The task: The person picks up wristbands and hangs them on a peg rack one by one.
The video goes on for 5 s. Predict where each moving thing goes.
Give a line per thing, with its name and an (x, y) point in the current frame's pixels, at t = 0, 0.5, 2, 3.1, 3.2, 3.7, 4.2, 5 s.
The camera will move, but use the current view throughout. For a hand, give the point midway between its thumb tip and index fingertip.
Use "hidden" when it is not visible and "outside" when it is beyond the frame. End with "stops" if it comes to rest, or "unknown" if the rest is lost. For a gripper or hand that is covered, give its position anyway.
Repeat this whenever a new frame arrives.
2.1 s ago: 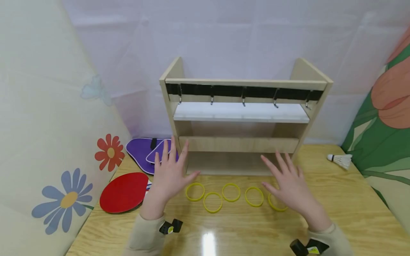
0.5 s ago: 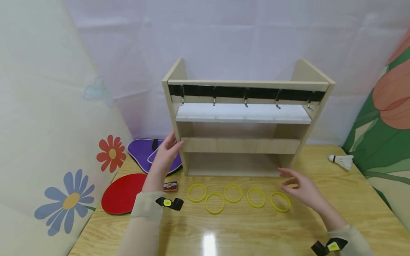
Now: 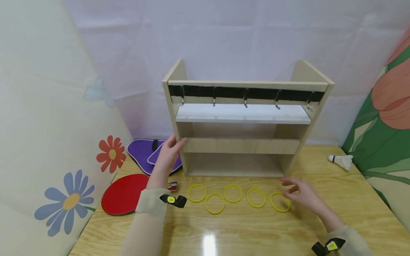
yellow wristband: (280, 202) (280, 202) (280, 201) (270, 187) (270, 186) (258, 179) (246, 167) (226, 148)
right hand: (266, 185) (267, 189) (269, 190) (264, 179) (262, 178) (252, 174) (240, 164) (223, 146)

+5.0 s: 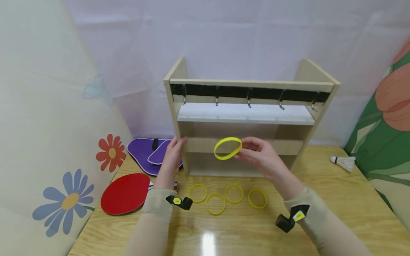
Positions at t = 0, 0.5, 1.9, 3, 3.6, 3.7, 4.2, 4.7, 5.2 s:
yellow wristband: (228, 148) (212, 137) (190, 112) (186, 114) stops
right hand: (225, 147) (210, 138) (188, 118) (189, 132) (209, 152) (213, 154) (230, 164) (241, 176) (249, 183)

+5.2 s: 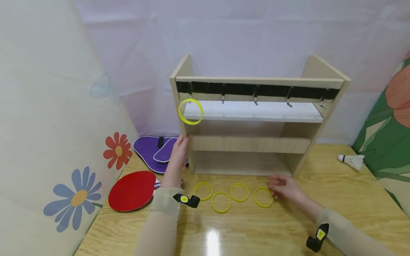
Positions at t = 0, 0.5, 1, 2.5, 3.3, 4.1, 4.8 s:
yellow wristband: (263, 197) (263, 197) (263, 197) (251, 180) (237, 160) (228, 138) (227, 120)
right hand: (254, 182) (254, 188) (254, 191) (245, 173) (232, 154) (226, 137) (224, 121)

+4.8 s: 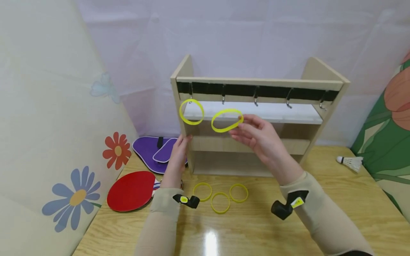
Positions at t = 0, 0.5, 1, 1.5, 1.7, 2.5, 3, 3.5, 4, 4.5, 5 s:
yellow wristband: (227, 120) (230, 109) (227, 110) (226, 112) (225, 112) stops
right hand: (224, 122) (225, 115) (223, 115) (220, 118) (220, 118) (219, 125) (225, 146) (229, 165) (233, 175) (233, 181) (231, 186)

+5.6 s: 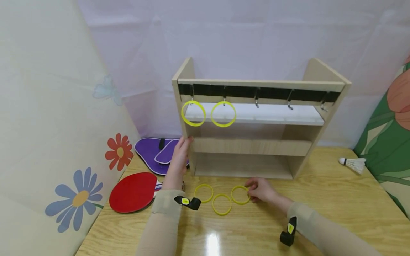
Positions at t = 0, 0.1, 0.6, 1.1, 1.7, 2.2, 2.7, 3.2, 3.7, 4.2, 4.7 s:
yellow wristband: (241, 195) (241, 195) (242, 195) (244, 191) (246, 184) (249, 177) (253, 168) (254, 163) (257, 151) (257, 136) (255, 118)
right hand: (233, 190) (233, 190) (235, 188) (237, 185) (240, 179) (242, 172) (245, 165) (248, 159) (252, 149) (251, 136) (250, 121)

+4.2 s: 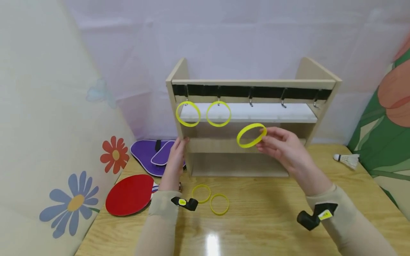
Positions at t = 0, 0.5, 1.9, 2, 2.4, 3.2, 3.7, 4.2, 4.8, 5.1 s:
yellow wristband: (252, 135) (250, 117) stops
right hand: (246, 135) (245, 120) (243, 121) (242, 122) (241, 129) (226, 165) (221, 181) (216, 190) (214, 195) (213, 197)

